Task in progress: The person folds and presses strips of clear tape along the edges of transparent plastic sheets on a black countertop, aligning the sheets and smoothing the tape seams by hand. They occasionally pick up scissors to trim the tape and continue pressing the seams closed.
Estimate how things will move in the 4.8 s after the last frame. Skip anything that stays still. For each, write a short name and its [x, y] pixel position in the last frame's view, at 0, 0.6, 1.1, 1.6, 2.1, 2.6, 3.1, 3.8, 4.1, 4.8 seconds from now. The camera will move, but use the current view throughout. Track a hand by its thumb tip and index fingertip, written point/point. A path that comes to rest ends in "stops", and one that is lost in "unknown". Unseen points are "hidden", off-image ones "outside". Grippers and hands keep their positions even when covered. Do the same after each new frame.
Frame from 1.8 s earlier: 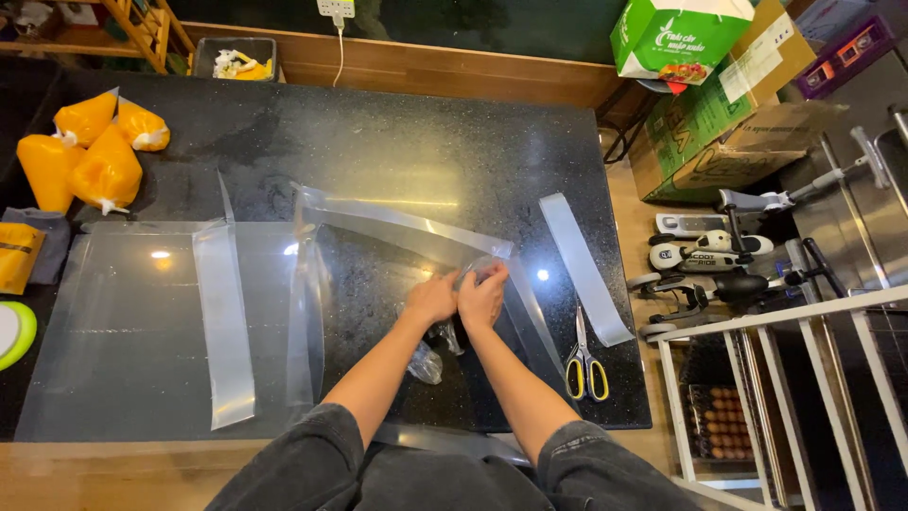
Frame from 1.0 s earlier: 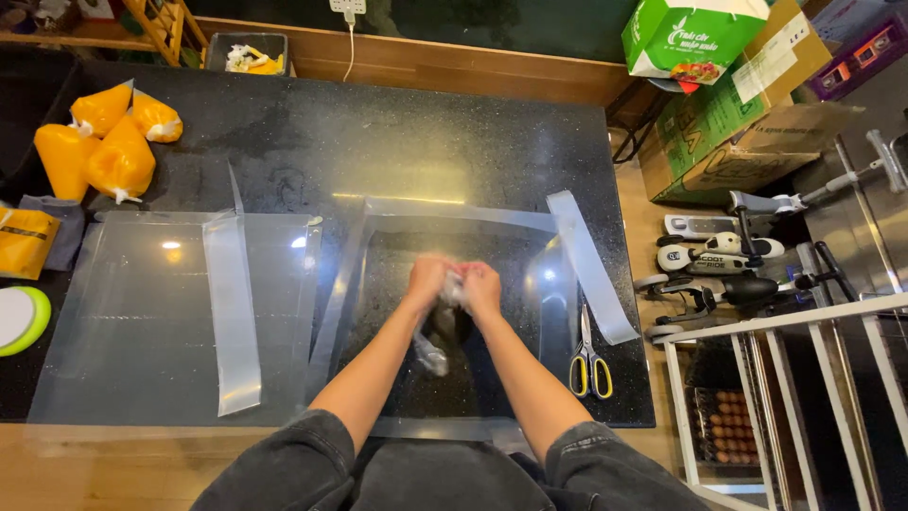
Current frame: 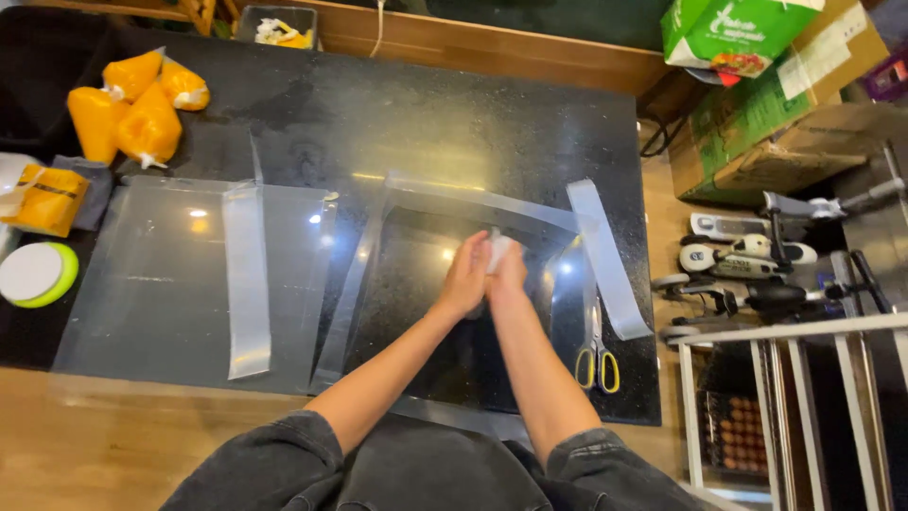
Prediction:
clear plastic box sleeve: [457, 301] [457, 301] [460, 302] [462, 304] [456, 301] [381, 318] [381, 318] [381, 318] [381, 318] [471, 319]
crumpled clear plastic film: [497, 253] [609, 254] [586, 253] [589, 254] [615, 283] [504, 263] hidden hidden hidden hidden
left hand: [489, 251]/[489, 238] [505, 231]/[511, 226] [560, 241]/[573, 241] [571, 245]/[578, 246] [540, 266]/[537, 270] [490, 279]/[471, 251] [458, 282]/[461, 233] [578, 321]/[580, 292] [558, 361]/[550, 348] [527, 387]/[522, 369]
right hand: [510, 238]/[494, 237] [590, 242]/[580, 231] [567, 257]/[593, 238] [573, 258]/[596, 240] [609, 257]/[607, 254] [507, 245]/[497, 236] [450, 248]/[420, 228] [634, 273]/[568, 285] [743, 341]/[704, 384] [600, 350]/[608, 343]

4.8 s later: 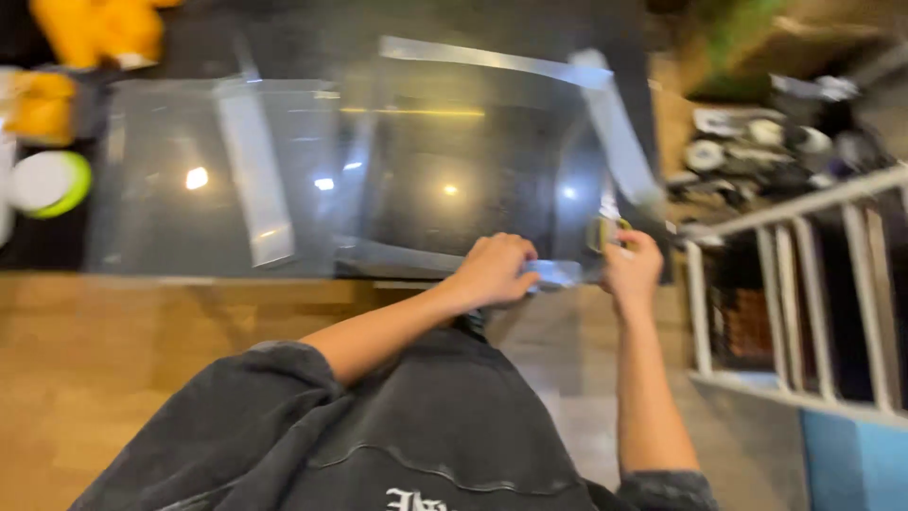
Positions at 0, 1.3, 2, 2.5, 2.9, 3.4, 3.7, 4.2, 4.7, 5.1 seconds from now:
clear plastic box sleeve: [475, 163] [443, 165] [425, 163] [447, 151] [443, 133] [450, 132] [454, 136] [457, 136] [459, 139] [437, 147]
left hand: [535, 277]/[530, 262] [345, 251]/[328, 223] [409, 265]/[422, 250] [475, 235]/[477, 237] [519, 212]/[509, 221] [519, 210]/[508, 191] [516, 216]/[511, 197] [509, 219]/[517, 211] [509, 226]/[508, 219] [434, 251]/[442, 241]
right hand: [606, 244]/[615, 236] [378, 258]/[383, 242] [441, 276]/[448, 273] [522, 228]/[524, 220] [520, 245]/[516, 202] [517, 239]/[528, 209] [519, 241]/[530, 212] [521, 238]/[533, 210] [523, 237]/[529, 208] [498, 236]/[506, 208]

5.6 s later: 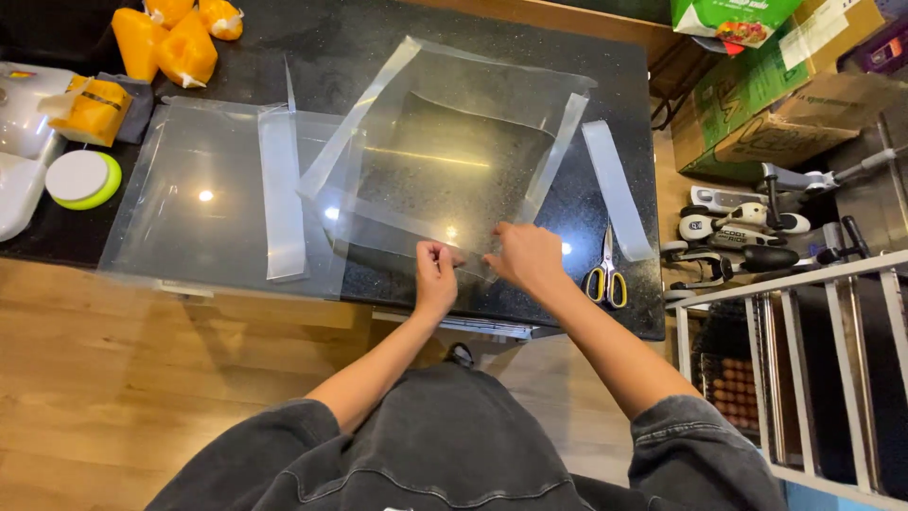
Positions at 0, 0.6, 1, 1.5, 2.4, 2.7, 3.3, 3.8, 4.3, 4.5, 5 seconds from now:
clear plastic box sleeve: [451, 159] [462, 151] [469, 150] [467, 178] [474, 156] [477, 163] [490, 151] [480, 145] [481, 156] [481, 157] [486, 163]
crumpled clear plastic film: hidden hidden hidden hidden hidden hidden hidden [468, 247] [485, 256] [493, 258] [513, 259]
crumpled clear plastic film: hidden hidden [448, 247] [336, 243] [276, 257] [317, 277] [422, 260] [429, 267] [434, 260] [435, 269] [440, 252]
left hand: [448, 248]/[446, 250] [457, 239]/[449, 241] [454, 250]/[442, 246] [333, 249]/[329, 245] [240, 248]/[247, 251] [269, 238]/[273, 235] [410, 267]/[427, 255] [419, 273]/[444, 258] [431, 259]/[437, 260] [430, 246]/[435, 255] [452, 256]/[448, 249]
right hand: [484, 263]/[497, 239] [499, 252]/[501, 249] [530, 238]/[530, 235] [547, 235]/[552, 229] [564, 223]/[568, 209] [577, 205]/[578, 203] [435, 256]/[453, 206] [451, 261]/[465, 229] [472, 263]/[473, 234] [478, 262]/[477, 231] [498, 266]/[494, 237]

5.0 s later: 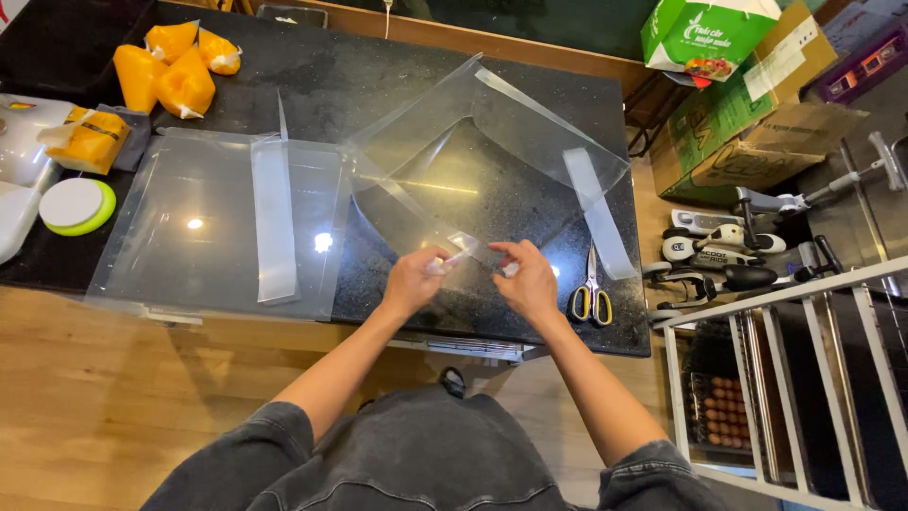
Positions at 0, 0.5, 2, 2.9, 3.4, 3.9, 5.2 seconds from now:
clear plastic box sleeve: [482, 177] [485, 184] [472, 198] [480, 186] [491, 182] [490, 176] [481, 185]
crumpled clear plastic film: [511, 268] [514, 270] [550, 237] [416, 246] [447, 245] hidden [510, 286]
crumpled clear plastic film: [440, 264] [375, 276] [217, 316] [367, 284] [356, 291] [407, 274] [478, 266]
left hand: [451, 267]/[448, 261] [362, 259]/[359, 261] [149, 327]/[150, 333] [353, 266]/[358, 267] [352, 267]/[353, 265] [416, 280]/[430, 249] [486, 276]/[484, 270]
right hand: [496, 275]/[492, 247] [500, 281]/[495, 251] [537, 257]/[536, 236] [400, 255]/[405, 236] [434, 254]/[443, 240] [435, 294]/[467, 275] [491, 298]/[503, 282]

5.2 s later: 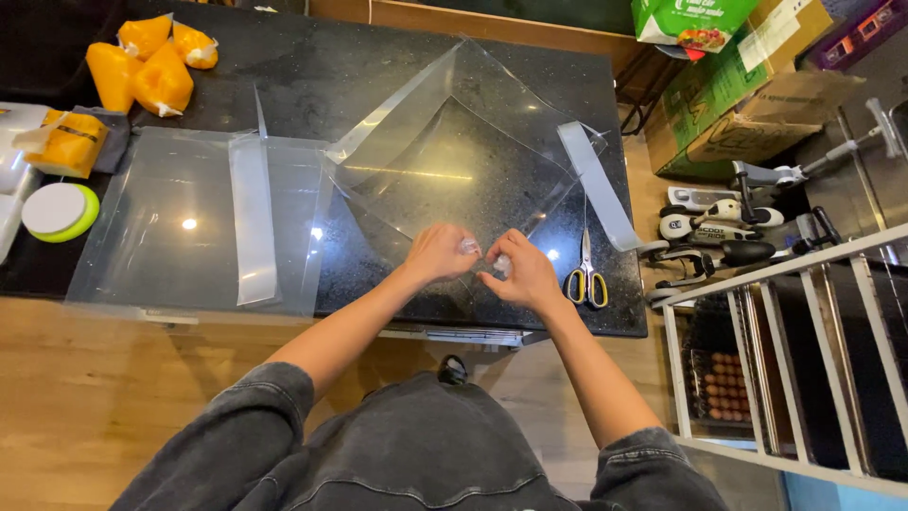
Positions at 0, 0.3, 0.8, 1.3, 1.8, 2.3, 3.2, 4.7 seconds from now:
clear plastic box sleeve: [465, 163] [462, 162] [458, 164] [457, 165] [455, 169] [453, 170] [466, 168] [457, 195]
crumpled clear plastic film: [501, 264] [499, 265] [499, 264] [495, 259] [493, 260] [494, 257] [488, 250] hidden
crumpled clear plastic film: [468, 246] [468, 246] [467, 244] [466, 240] [464, 240] [448, 242] [426, 277] [283, 298]
left hand: [476, 256]/[474, 250] [484, 260]/[474, 253] [480, 259]/[473, 251] [475, 250]/[471, 243] [474, 250]/[468, 241] [456, 249]/[457, 226] [413, 252]/[408, 248] [282, 271]/[282, 272]
right hand: [482, 277]/[494, 260] [481, 276]/[493, 258] [478, 276]/[492, 259] [475, 273]/[489, 257] [471, 271]/[484, 255] [473, 268]/[487, 252] [462, 260]/[480, 248] [497, 256]/[511, 246]

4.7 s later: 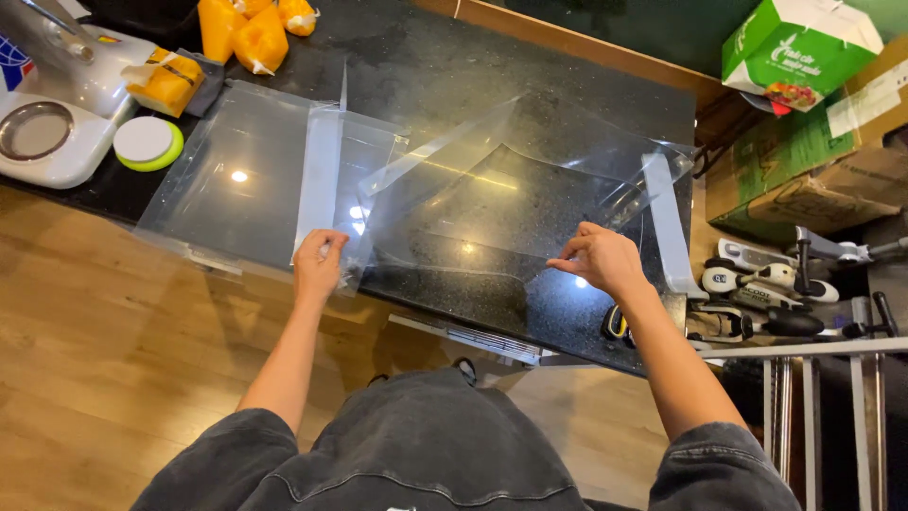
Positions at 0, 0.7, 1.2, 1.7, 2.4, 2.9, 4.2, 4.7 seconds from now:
clear plastic box sleeve: [525, 199] [542, 188] [553, 192] [539, 180] [515, 176] [519, 172] [505, 182] [501, 188]
crumpled clear plastic film: hidden hidden hidden hidden hidden [525, 275] [595, 253] [600, 243]
crumpled clear plastic film: [338, 263] [414, 261] [416, 260] [403, 277] [489, 279] [502, 266] [230, 228] [136, 195]
left hand: [342, 237]/[342, 238] [438, 261]/[423, 250] [421, 257]/[426, 247] [404, 260]/[413, 265] [495, 290]/[494, 273] [495, 272]/[514, 251] [207, 212]/[202, 210] [123, 185]/[110, 182]
right hand: [552, 266]/[567, 259] [519, 264]/[524, 217] [484, 256]/[496, 254] [496, 267]/[506, 261] [551, 279]/[546, 264] [510, 274]/[527, 256] [571, 263]/[581, 240] [575, 254]/[585, 232]

